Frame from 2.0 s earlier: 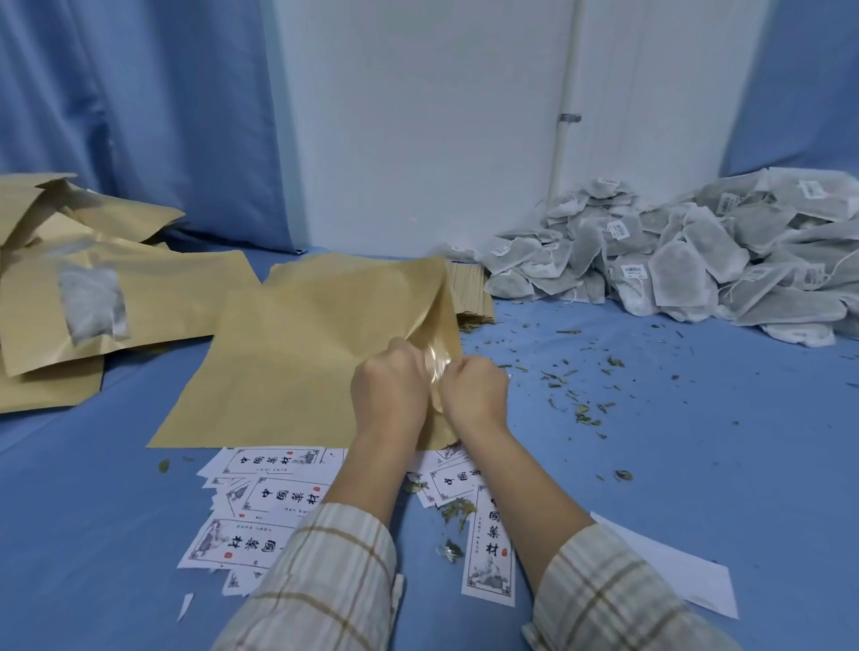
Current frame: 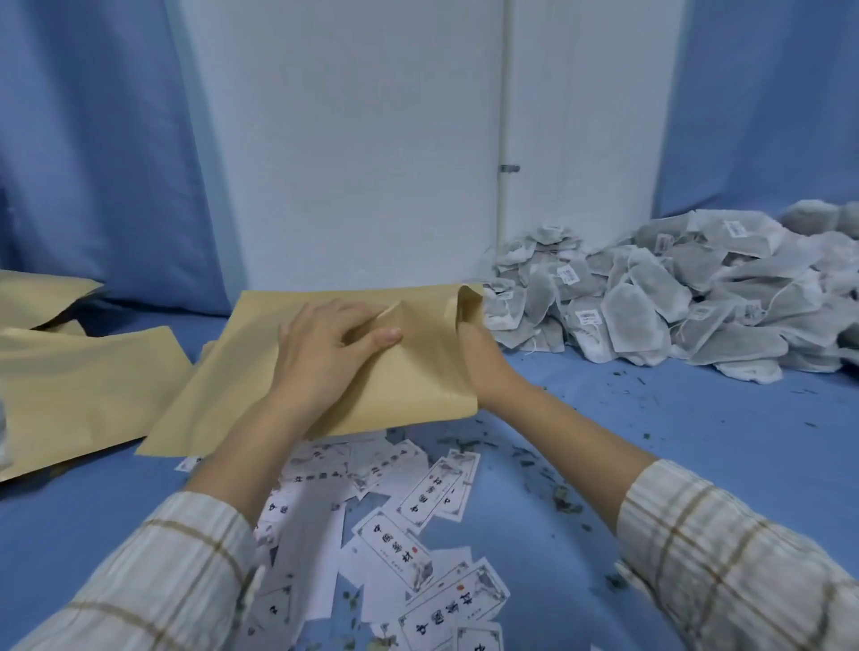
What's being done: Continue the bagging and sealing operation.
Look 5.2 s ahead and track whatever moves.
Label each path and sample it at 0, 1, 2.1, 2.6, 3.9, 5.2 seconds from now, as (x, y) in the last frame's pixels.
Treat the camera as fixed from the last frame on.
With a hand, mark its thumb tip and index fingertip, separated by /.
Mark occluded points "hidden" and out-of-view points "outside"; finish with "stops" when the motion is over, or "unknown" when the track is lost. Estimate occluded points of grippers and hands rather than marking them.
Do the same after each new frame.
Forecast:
kraft paper pouch with window: (329, 365) (367, 344) (361, 339) (361, 340) (375, 340) (361, 349)
white herbal sachet: hidden hidden (485, 336) (484, 314) hidden hidden
white herbal sachet: (540, 295) (540, 295) (540, 295) (540, 295) (489, 309) hidden
left hand: (396, 321)/(393, 303) (418, 313)/(415, 304) (406, 310)/(405, 299) (410, 310)/(407, 300) (428, 304)/(425, 292) (402, 300)/(397, 294)
right hand: (432, 348)/(432, 353) (532, 328)/(529, 323) (473, 326)/(469, 312) (472, 313)/(504, 306) (476, 306)/(485, 305) (521, 311)/(514, 330)

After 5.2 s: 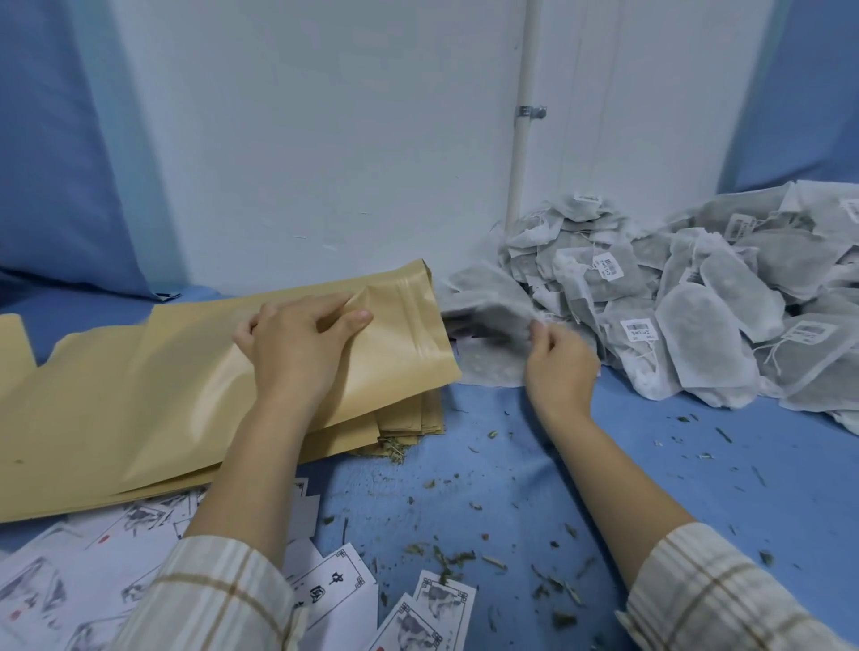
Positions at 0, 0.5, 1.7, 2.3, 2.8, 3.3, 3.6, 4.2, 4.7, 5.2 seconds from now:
kraft paper pouch with window: (289, 373) (292, 373) (356, 359) (311, 370) (387, 359) (397, 340) (276, 406) outside outside outside
white herbal sachet: hidden hidden (542, 349) (500, 343) hidden hidden hidden hidden hidden hidden
left hand: (359, 296)/(353, 287) (363, 297)/(357, 287) (445, 314)/(441, 299) (382, 300)/(378, 290) (469, 324)/(473, 299) (508, 318)/(521, 288) (450, 375)/(471, 326) outside outside outside
right hand: (543, 319)/(529, 346) (541, 313)/(542, 317) (455, 348)/(440, 340) (490, 344)/(515, 342) (487, 328)/(472, 331) (518, 349)/(514, 345) (436, 360)/(427, 380) outside outside outside

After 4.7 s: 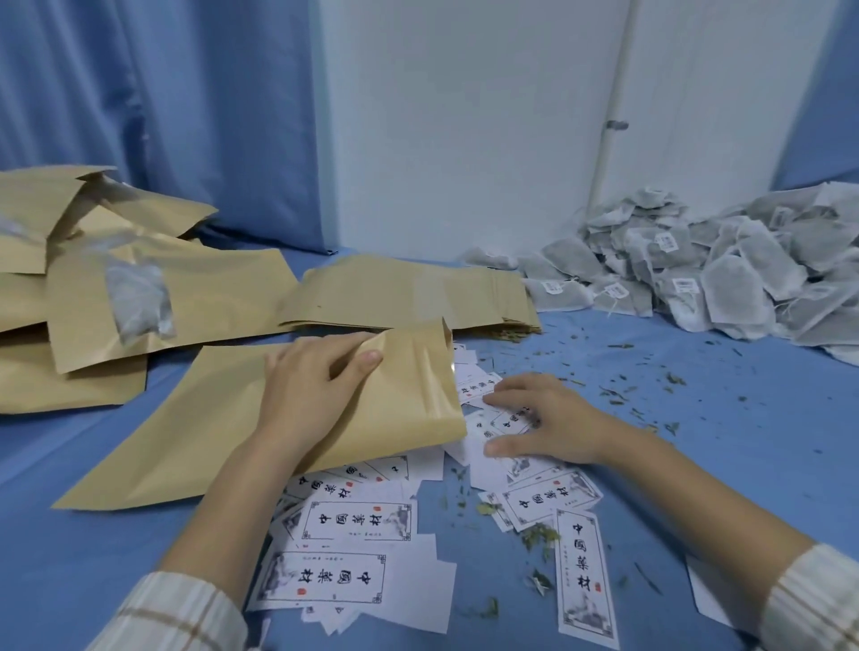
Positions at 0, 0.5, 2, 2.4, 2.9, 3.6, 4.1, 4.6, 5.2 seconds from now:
kraft paper pouch with window: (275, 416) (273, 419) (364, 345) (422, 283) (415, 176) (534, 284) (542, 329) (538, 335) (478, 334)
left hand: (371, 342)/(381, 330) (372, 350)/(381, 331) (414, 354)/(434, 301) (441, 246)/(469, 208) (340, 40)/(364, 56) (441, 82)/(456, 87) (418, 69)/(415, 92) (431, 77)/(425, 124) (355, 106)/(346, 172)
right hand: (483, 444)/(479, 395) (477, 391)/(485, 386) (429, 313)/(422, 324) (437, 273)/(439, 278) (525, 8)/(526, 63) (658, 101)/(688, 87) (649, 81)/(661, 68) (437, 97)/(494, 115) (439, 149)/(520, 115)

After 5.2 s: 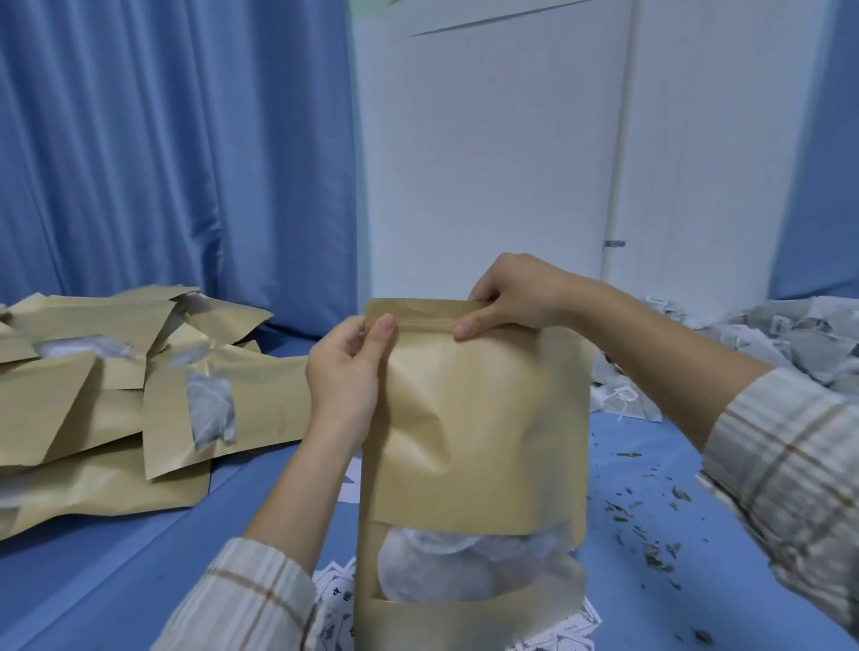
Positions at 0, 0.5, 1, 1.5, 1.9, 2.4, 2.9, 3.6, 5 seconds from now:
kraft paper pouch with window: (476, 477) (448, 470) (469, 452) (463, 453) (444, 374) (449, 431) (425, 402) (196, 345) (196, 345)
kraft paper pouch with window: (372, 441) (372, 441) (372, 441) (372, 441) (372, 441) (372, 441) (372, 441) (372, 441) (354, 327)
left hand: (387, 311)/(380, 349) (360, 310)/(364, 340) (379, 312)/(384, 320) (410, 313)/(396, 306) (384, 421)/(350, 434) (345, 371)/(343, 379) (295, 400)/(333, 393) (289, 395)/(301, 408) (406, 354)/(359, 335)
right hand: (446, 333)/(503, 312) (471, 333)/(531, 312) (538, 323)/(576, 329) (444, 318)/(465, 321) (505, 283)/(518, 303) (523, 398)/(511, 392) (500, 399)/(497, 394) (300, 378)/(297, 399) (396, 386)/(392, 371)

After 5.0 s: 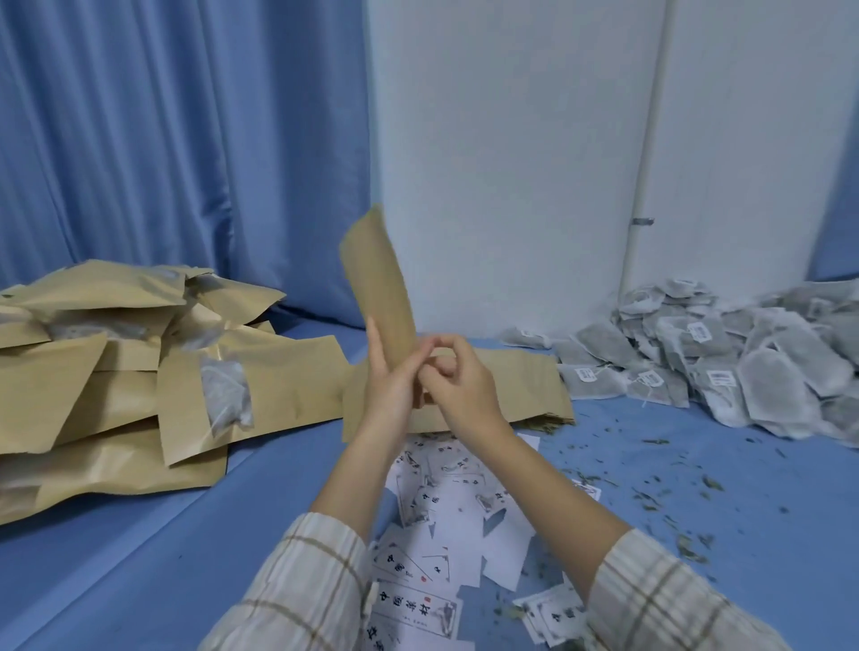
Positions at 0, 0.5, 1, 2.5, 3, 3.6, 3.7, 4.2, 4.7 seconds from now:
kraft paper pouch with window: (383, 302) (435, 374) (422, 436) (431, 445) (423, 450) (417, 451) (414, 449) (408, 462) (406, 453)
left hand: (431, 334)/(380, 314) (503, 434)/(461, 379) (512, 447)/(499, 444) (496, 444)/(508, 455) (525, 452)/(515, 468) (508, 459)/(502, 435) (514, 455)/(512, 444) (506, 465)/(508, 491) (511, 456)/(510, 475)
right hand: (421, 367)/(417, 351) (507, 401)/(492, 407) (515, 460)/(511, 464) (521, 440)/(506, 436) (535, 457)/(543, 469) (519, 457)/(520, 476) (521, 448)/(522, 470) (539, 458)/(534, 484) (532, 449)/(531, 484)

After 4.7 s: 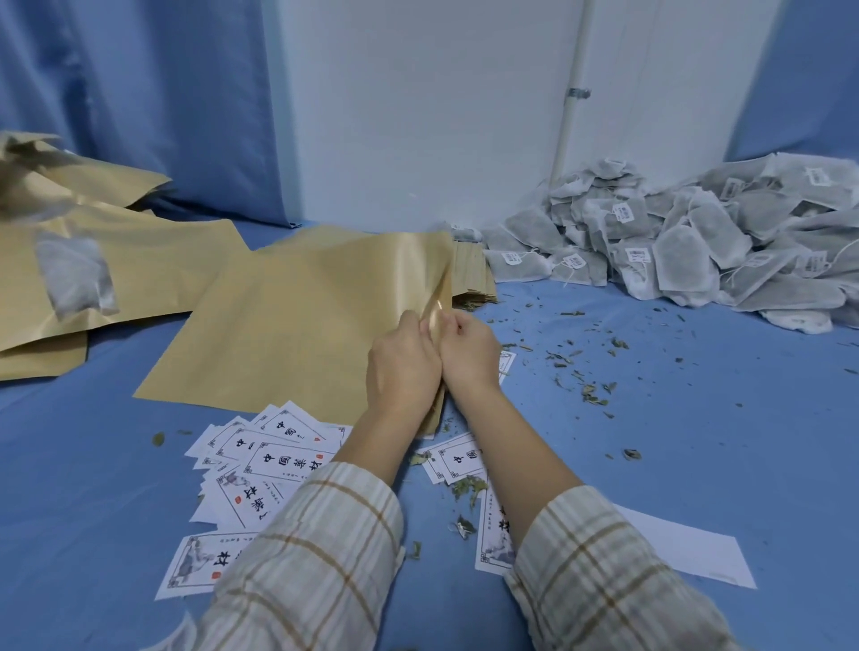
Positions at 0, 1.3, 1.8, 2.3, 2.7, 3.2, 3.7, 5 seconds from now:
kraft paper pouch with window: (309, 329) hidden (334, 347) (366, 302) (457, 267) (484, 279) (490, 272) (486, 267)
white herbal sachet: (685, 259) (685, 259) (685, 259) (685, 259) (685, 259) (685, 259) (685, 259) (633, 251)

